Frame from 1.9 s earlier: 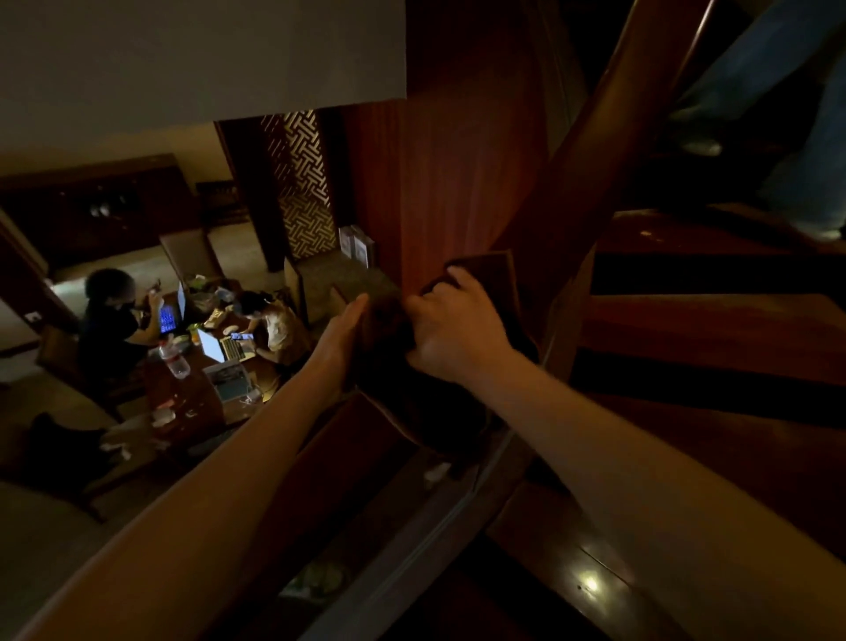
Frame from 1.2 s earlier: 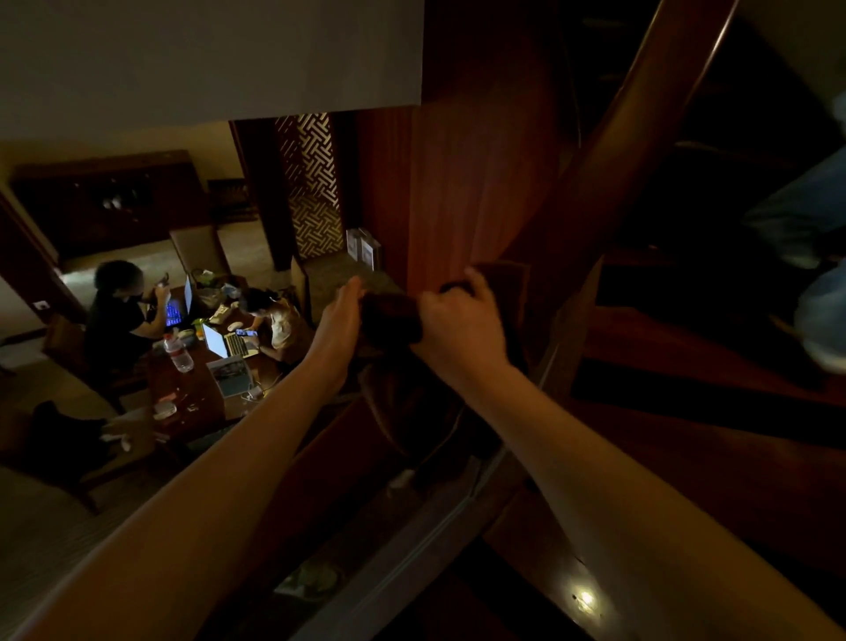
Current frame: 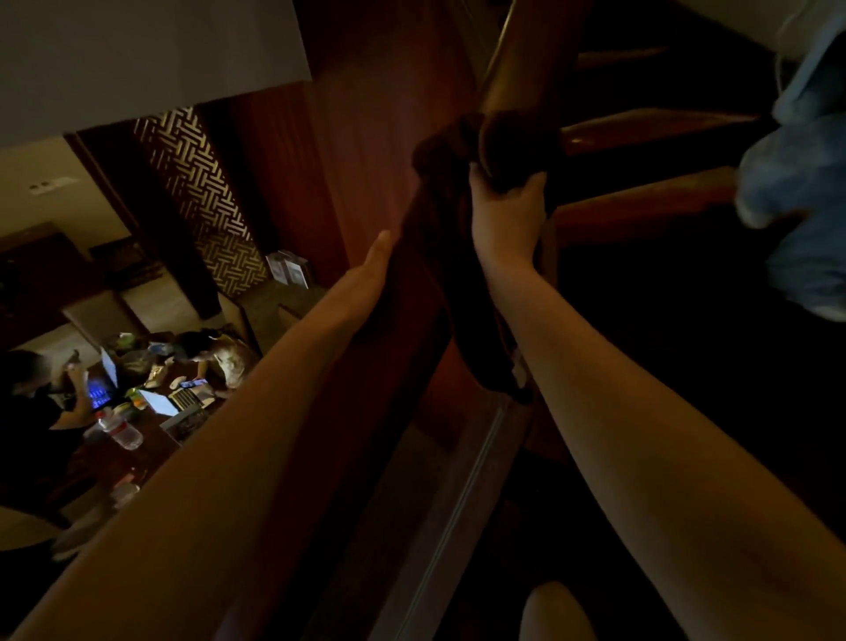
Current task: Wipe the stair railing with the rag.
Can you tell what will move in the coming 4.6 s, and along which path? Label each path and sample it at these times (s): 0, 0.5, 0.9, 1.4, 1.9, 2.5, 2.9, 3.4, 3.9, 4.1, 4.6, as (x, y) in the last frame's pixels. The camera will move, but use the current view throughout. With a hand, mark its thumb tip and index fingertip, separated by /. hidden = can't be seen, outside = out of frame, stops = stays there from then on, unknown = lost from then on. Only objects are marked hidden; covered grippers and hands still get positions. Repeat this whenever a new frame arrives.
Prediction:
brown rag: (465, 218) (404, 328) (371, 400) (276, 560) (357, 380) (377, 385) (304, 529) (293, 546) (275, 570) (313, 501) (438, 291)
left hand: (390, 231)/(376, 241) (329, 317)/(359, 320) (238, 352)/(286, 354) (122, 434)/(190, 439) (245, 440)/(278, 450) (275, 450)/(303, 442) (257, 497)/(287, 473) (216, 551)/(260, 548) (228, 543)/(253, 569) (272, 475)/(303, 483) (382, 270)/(394, 269)
right hand: (467, 162)/(521, 153) (392, 289)/(453, 268) (322, 348)/(352, 309) (171, 561)/(199, 535) (326, 332)/(355, 281) (385, 325)/(453, 298) (293, 507)/(349, 463) (284, 499)/(345, 460) (265, 561)/(317, 509) (291, 494)/(353, 433) (437, 246)/(479, 222)

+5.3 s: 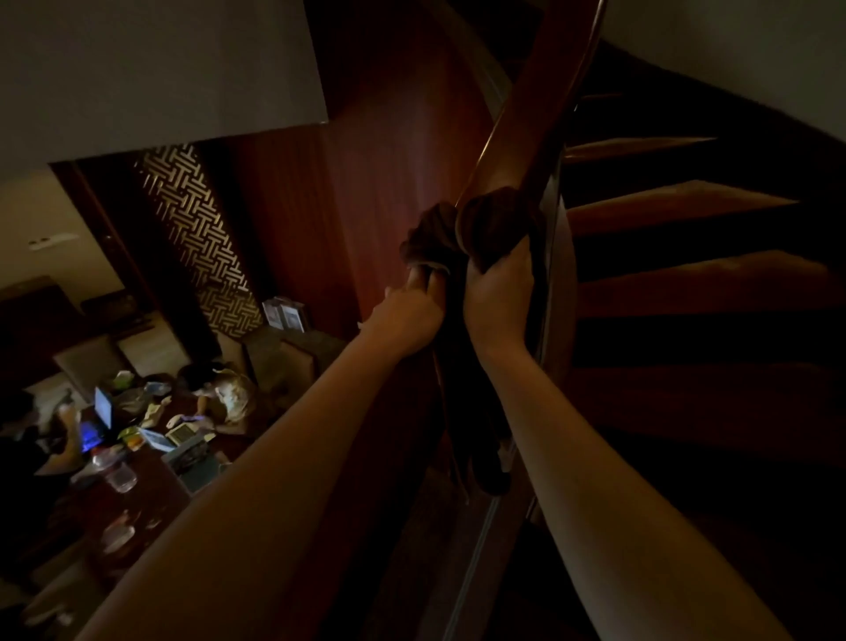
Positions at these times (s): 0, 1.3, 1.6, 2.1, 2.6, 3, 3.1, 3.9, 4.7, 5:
brown rag: (460, 278) (302, 632) outside (331, 551) (334, 564) outside outside outside outside outside
left hand: (431, 290)/(424, 269) outside outside (230, 552)/(249, 542) (229, 599)/(270, 588) outside/(233, 633) outside outside outside outside
right hand: (467, 248)/(508, 219) (224, 559)/(245, 540) outside (291, 493)/(318, 430) (326, 494)/(414, 442) outside/(344, 595) outside/(320, 639) outside outside outside

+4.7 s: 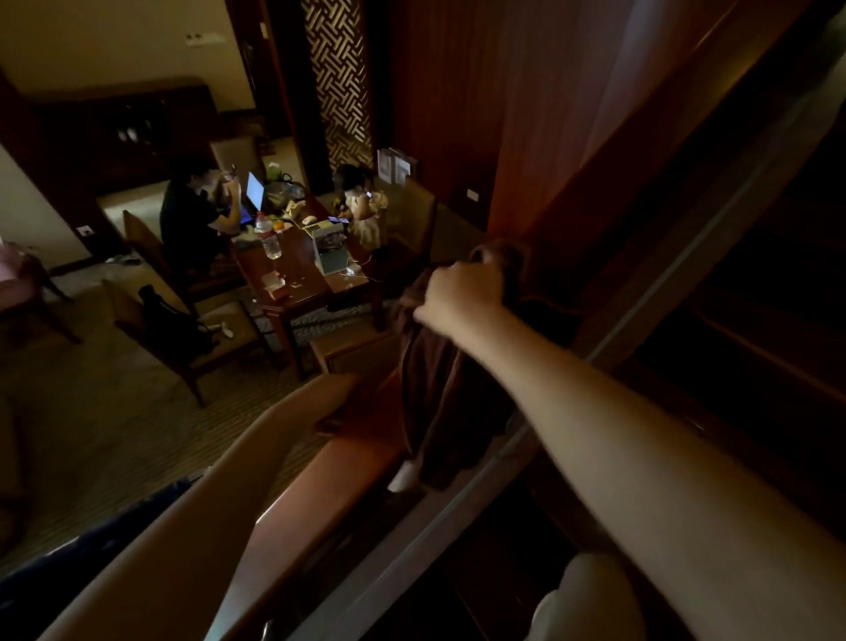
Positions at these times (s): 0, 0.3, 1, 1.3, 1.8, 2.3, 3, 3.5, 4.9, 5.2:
brown rag: (456, 363) (477, 349) (558, 274) (531, 292) (499, 333) (398, 441) (311, 532) (327, 512) (296, 528) (256, 575)
left hand: (363, 380)/(371, 395) (373, 370)/(378, 386) (462, 287)/(476, 316) (420, 325)/(435, 356) (419, 329)/(432, 362) (368, 373)/(390, 398) (320, 412)/(340, 423) (213, 506)/(226, 517) (229, 541)/(250, 534) (188, 587)/(224, 572)
right hand: (412, 302)/(439, 304) (401, 319)/(444, 319) (553, 231)/(618, 183) (542, 254)/(609, 239) (527, 271)/(582, 264) (425, 373)/(475, 356) (305, 504)/(330, 475) (241, 490)/(269, 471) (281, 488)/(341, 464) unknown

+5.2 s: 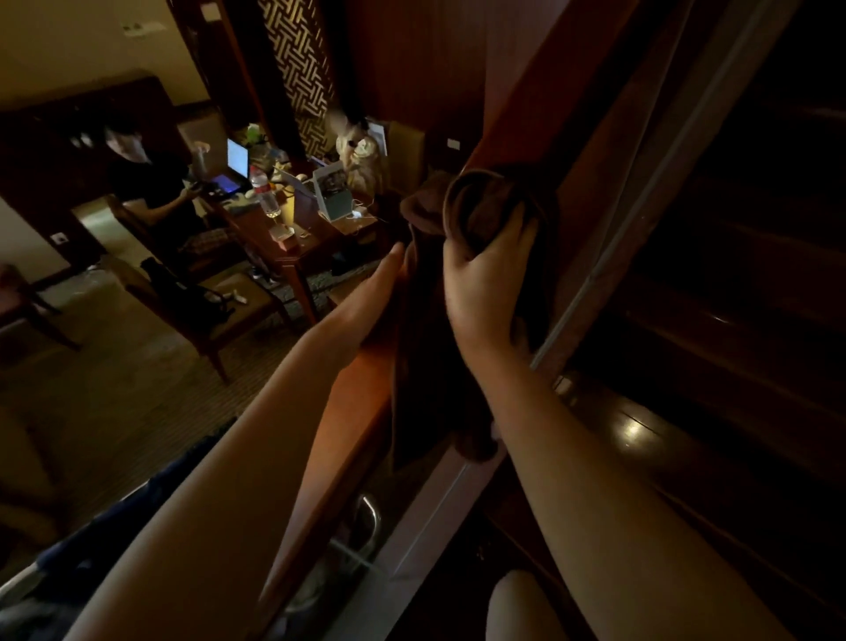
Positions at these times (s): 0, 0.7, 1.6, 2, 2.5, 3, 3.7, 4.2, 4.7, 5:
brown rag: (477, 228) (392, 374) (326, 467) (294, 517) (274, 555) (307, 516) outside outside outside outside
left hand: (400, 262)/(414, 284) (344, 341)/(364, 341) (181, 495)/(216, 507) (204, 524)/(228, 557) (166, 535)/(220, 528) (181, 573)/(214, 565) (151, 590)/(210, 564) (140, 600)/(189, 562) outside outside

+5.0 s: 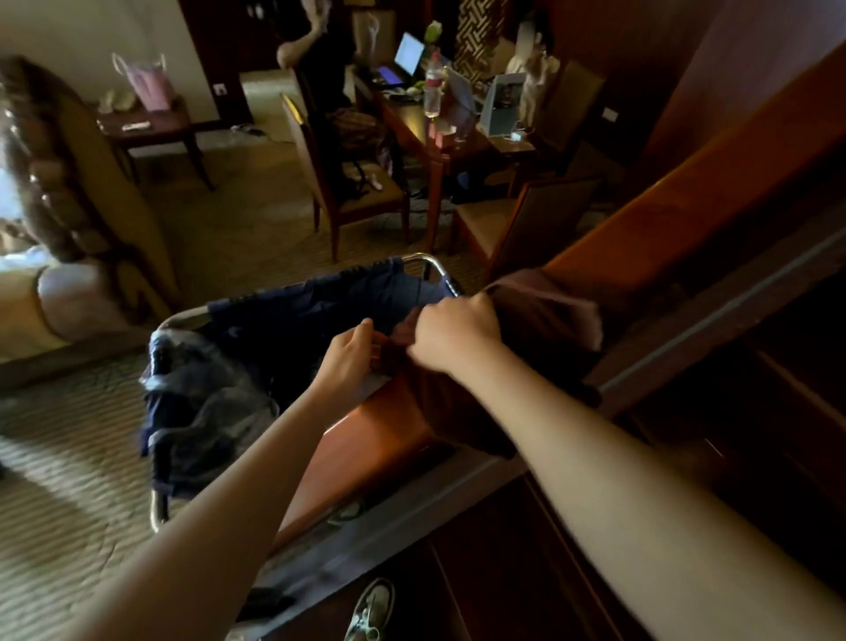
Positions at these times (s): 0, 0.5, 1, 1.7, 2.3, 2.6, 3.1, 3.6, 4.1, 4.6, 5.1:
brown rag: (502, 357) (439, 391) (424, 398) (493, 368) (364, 464) (425, 413) (359, 466) (346, 469) (314, 488) (214, 549) (296, 505)
left hand: (370, 318)/(393, 340) (331, 340)/(353, 360) (375, 309)/(390, 318) (484, 312)/(505, 291) (365, 408)/(384, 418) (341, 402)/(368, 429) (331, 403)/(340, 411) (269, 408)/(296, 416) (180, 442)/(214, 451) (112, 449)/(147, 465) (265, 461)/(289, 466)
right hand: (409, 332)/(426, 320) (421, 309)/(441, 305) (385, 360)/(404, 350) (523, 306)/(563, 285) (390, 418)/(419, 405) (430, 394)/(471, 394) (365, 431)/(394, 419) (315, 449)/(331, 426) (273, 435)/(293, 425) (173, 511)/(187, 505) (295, 466)/(334, 445)

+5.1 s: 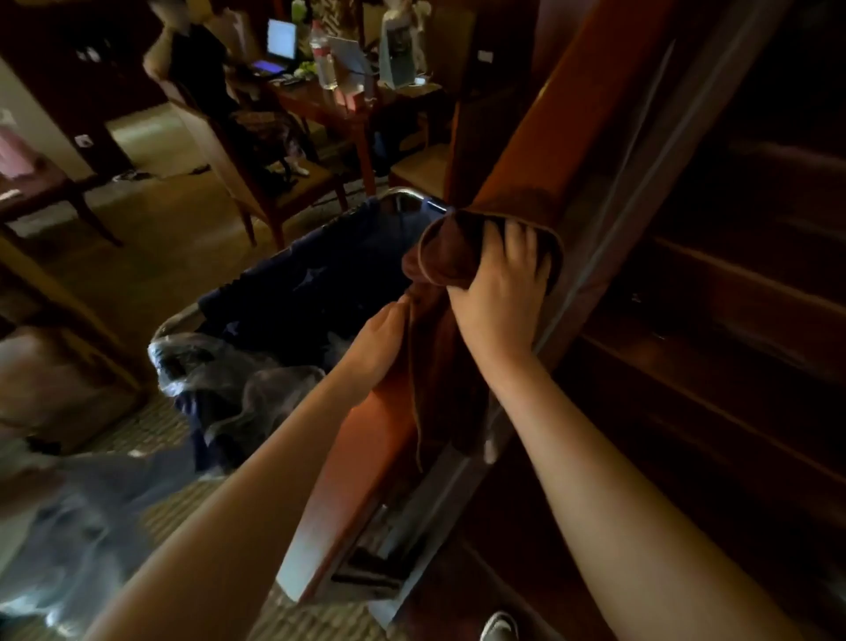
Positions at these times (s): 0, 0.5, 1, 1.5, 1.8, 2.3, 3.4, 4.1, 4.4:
brown rag: (463, 311) (394, 418) (307, 555) (349, 510) (330, 537) (297, 549) (314, 548) (300, 603) (295, 585)
left hand: (403, 294)/(422, 304) (334, 413)/(369, 447) (285, 498)/(294, 452) (235, 476)/(250, 464) (223, 484)/(237, 485) (261, 501)/(278, 494) (271, 570)/(278, 529) (270, 623)/(295, 612) (265, 556)/(273, 555)
right hand: (447, 267)/(481, 223) (396, 371)/(452, 355) (309, 530)/(355, 517) (290, 466)/(323, 446) (245, 551)/(273, 521) (312, 483)/(340, 450) (294, 560)/(342, 529) (287, 605)/(295, 594) (287, 582)/(278, 597)

